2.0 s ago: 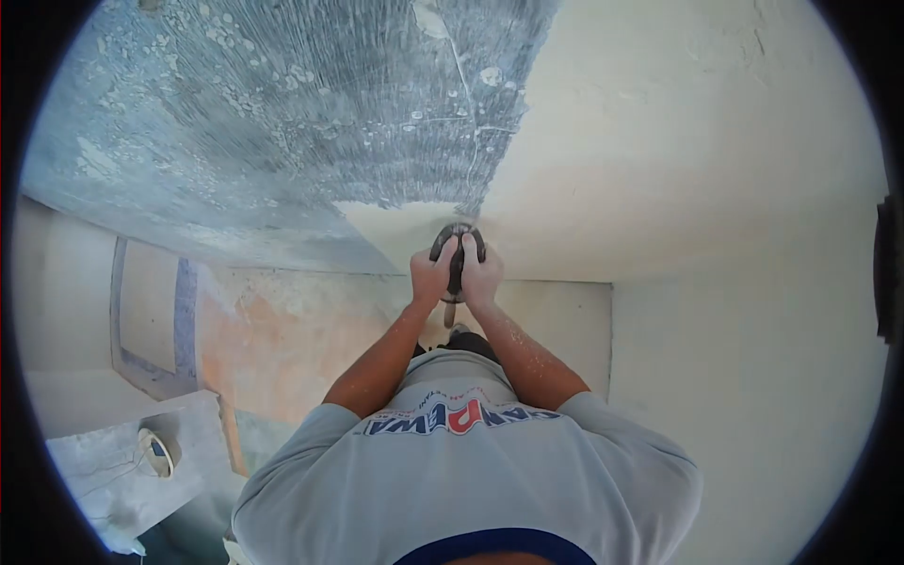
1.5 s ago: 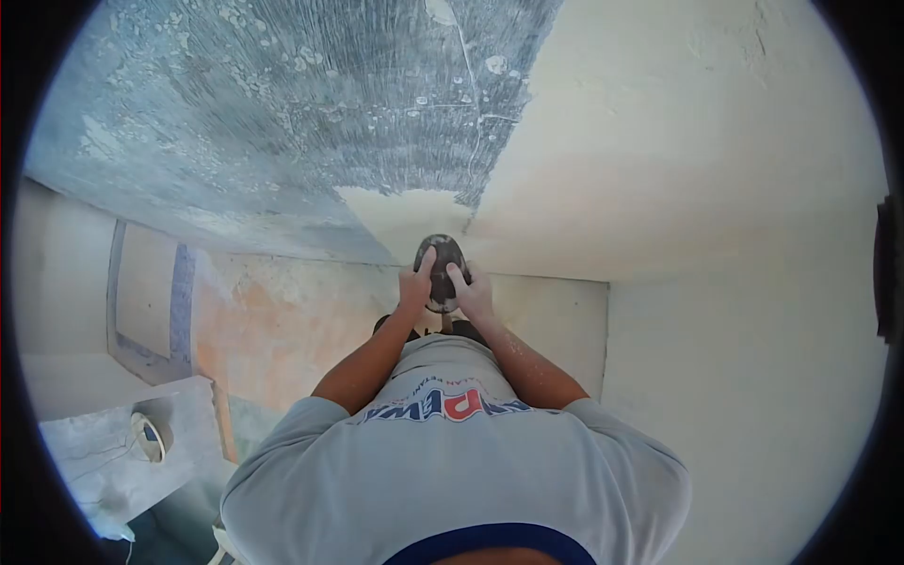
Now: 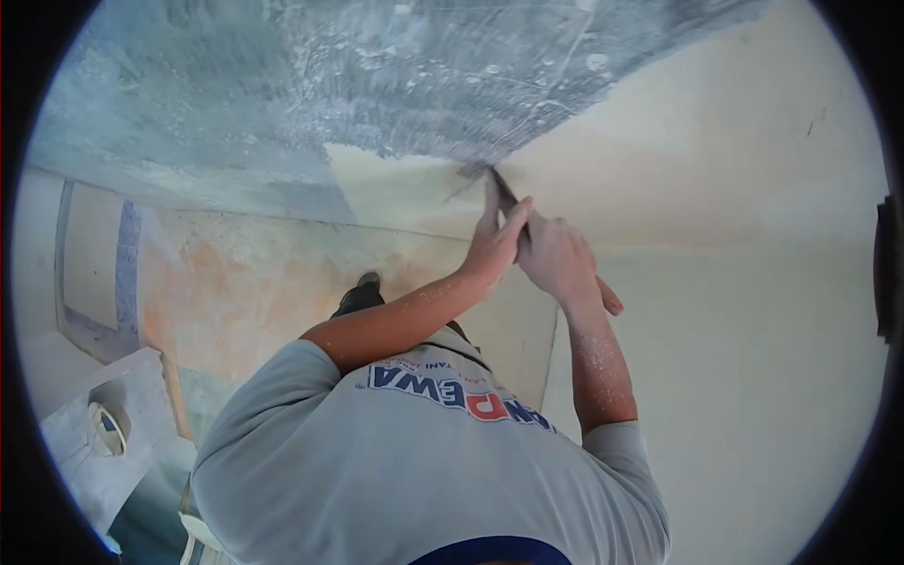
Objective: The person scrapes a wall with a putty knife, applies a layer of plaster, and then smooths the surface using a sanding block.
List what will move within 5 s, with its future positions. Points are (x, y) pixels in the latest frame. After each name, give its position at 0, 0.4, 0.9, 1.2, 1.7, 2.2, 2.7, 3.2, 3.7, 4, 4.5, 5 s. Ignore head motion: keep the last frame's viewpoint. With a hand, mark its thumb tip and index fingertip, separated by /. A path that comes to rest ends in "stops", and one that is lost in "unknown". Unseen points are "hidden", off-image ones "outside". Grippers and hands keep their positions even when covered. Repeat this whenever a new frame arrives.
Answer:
dark oval trowel with wooden handle: (523, 226) (491, 225) (488, 221) (491, 220) (485, 224) (477, 224) (481, 225) (484, 225) (471, 225) (456, 240) (466, 221) (460, 215)
left hand: (521, 202)/(490, 178) (497, 193)/(473, 183) (502, 191)/(476, 176) (500, 193)/(475, 176) (493, 195)/(485, 185) (484, 197)/(470, 182) (483, 199)/(484, 192) (488, 195)/(486, 185) (473, 207)/(455, 193) (444, 218)/(458, 219) (463, 192)/(470, 203) (448, 194)/(452, 202)
right hand: (515, 231)/(525, 225) (497, 227)/(507, 220) (496, 229)/(505, 219) (496, 231)/(505, 220) (496, 231)/(501, 221) (489, 231)/(493, 223) (498, 231)/(500, 232) (498, 232)/(500, 226) (479, 238)/(483, 225) (476, 243)/(479, 227) (472, 209)/(470, 205) (462, 209)/(461, 206)

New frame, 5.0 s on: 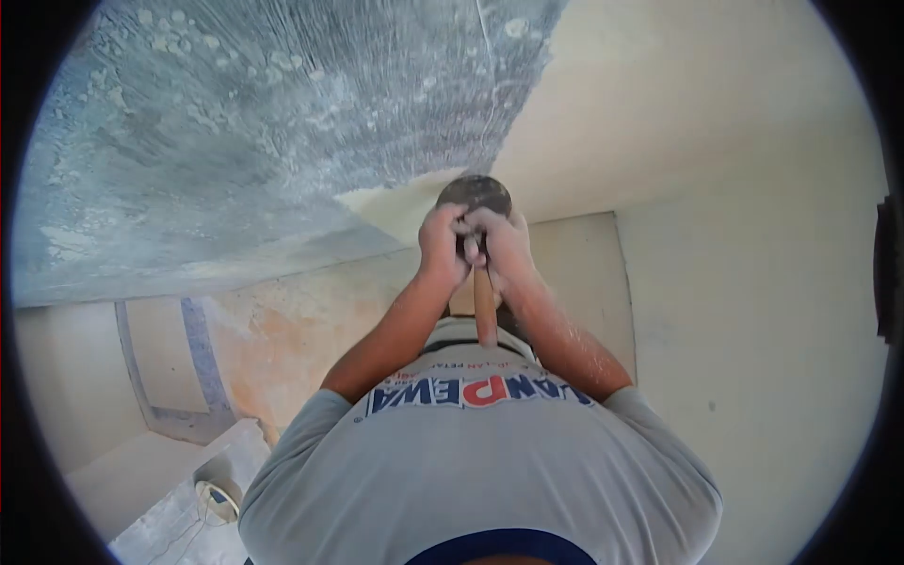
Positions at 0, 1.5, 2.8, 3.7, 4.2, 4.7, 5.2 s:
dark oval trowel with wooden handle: (475, 219) (473, 253) (457, 223) (459, 218) (461, 222) (458, 214) (458, 204)
left hand: (458, 203)/(465, 209) (456, 240)/(470, 244) (445, 208)/(452, 217) (447, 201)/(452, 211) (449, 208)/(453, 218) (447, 206)/(450, 210) (447, 200)/(452, 202)
right hand: (472, 214)/(470, 211) (474, 258)/(475, 244) (460, 196)/(461, 202) (463, 188)/(465, 194) (462, 193)/(465, 198) (461, 190)/(465, 197) (461, 185)/(464, 188)

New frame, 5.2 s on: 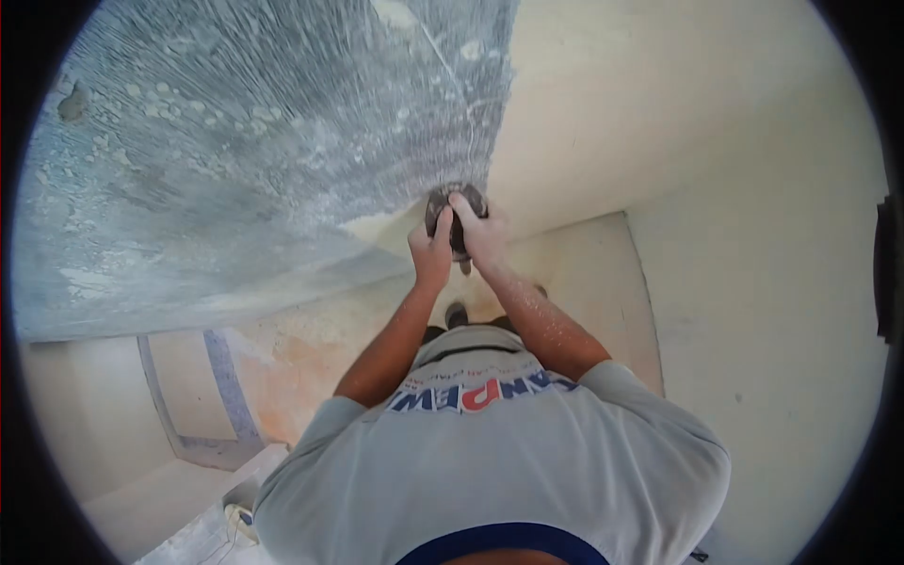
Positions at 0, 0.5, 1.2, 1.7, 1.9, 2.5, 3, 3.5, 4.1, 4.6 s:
dark oval trowel with wooden handle: (458, 223) (465, 247) (456, 252) (461, 233) (461, 233) (461, 229) (466, 233) stops
left hand: (446, 220)/(452, 222) (449, 228)/(454, 235) (433, 238)/(448, 233) (446, 219)/(459, 220) (444, 219)/(454, 216) (437, 220)/(455, 213) (435, 212)/(450, 219) (436, 222)/(446, 227) stops
right hand: (458, 204)/(463, 206) (461, 219)/(468, 226) (461, 259)/(467, 251) (452, 231)/(456, 234) (447, 235)/(454, 236) (450, 240)/(451, 243) (454, 240)/(456, 239) (452, 248)/(458, 250) stops

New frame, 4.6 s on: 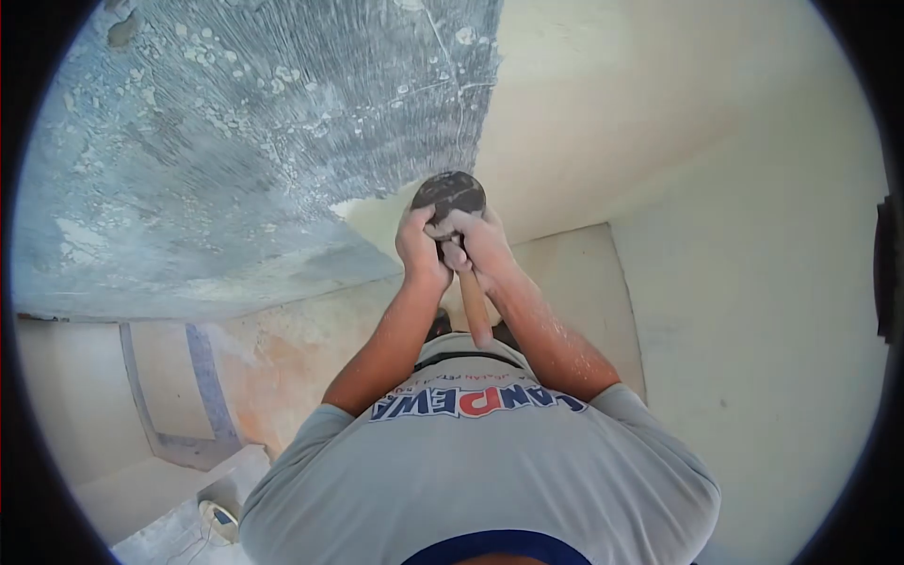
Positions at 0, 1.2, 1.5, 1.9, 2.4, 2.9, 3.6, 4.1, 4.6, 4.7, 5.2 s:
dark oval trowel with wooden handle: (452, 213) (457, 217) (459, 214) (460, 211) (455, 218) (450, 217) (457, 226) (457, 245) (475, 212) (477, 210) (488, 210)
left hand: (424, 201)/(430, 202) (434, 211)/(439, 202) (429, 204)/(440, 204) (433, 205)/(442, 206) (440, 215)/(451, 216) (438, 216)/(438, 207) (438, 219)/(445, 213) (432, 224)/(453, 225) (450, 181)/(482, 187) (453, 181)/(481, 181) (462, 185)/(475, 178)
right hand: (441, 220)/(445, 219) (453, 222)/(453, 222) (455, 222)/(459, 221) (455, 222)/(459, 223) (451, 221)/(454, 225) (446, 218)/(452, 222) (452, 232)/(459, 233) (462, 260)/(463, 236) (481, 219)/(469, 186) (483, 215)/(472, 186) (491, 221)/(484, 188)

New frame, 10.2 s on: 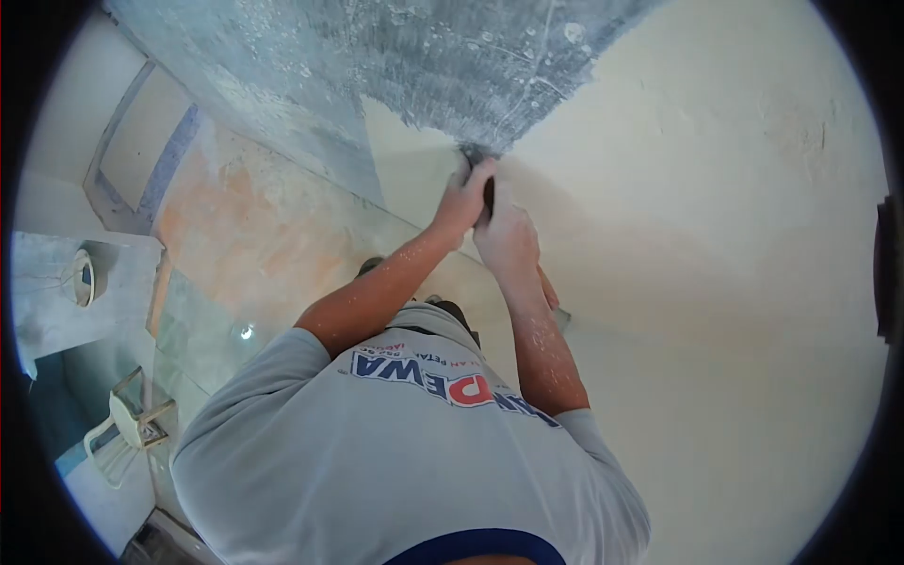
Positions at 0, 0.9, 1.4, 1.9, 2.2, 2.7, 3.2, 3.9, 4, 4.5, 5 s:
dark oval trowel with wooden handle: (489, 196) (483, 197) (484, 197) (481, 198) (478, 206) (523, 351) (549, 357) (470, 319) (450, 301) (353, 230) (394, 202)
left hand: (484, 159)/(490, 168) (477, 159)/(486, 170) (474, 159)/(479, 168) (474, 164)/(479, 173) (471, 173)/(469, 175) (425, 147)/(414, 145) (450, 138)/(428, 150) (408, 232)/(410, 250) (374, 235)/(378, 253) (295, 205)/(310, 219) (396, 173)/(410, 188)
right hand: (480, 210)/(493, 184) (472, 209)/(483, 175) (472, 208)/(485, 177) (470, 208)/(482, 181) (475, 217)/(487, 201) (524, 352)/(534, 348) (553, 357)/(562, 352) (469, 328)/(483, 324) (450, 314)/(462, 305) (353, 229)/(363, 224) (394, 218)/(412, 211)

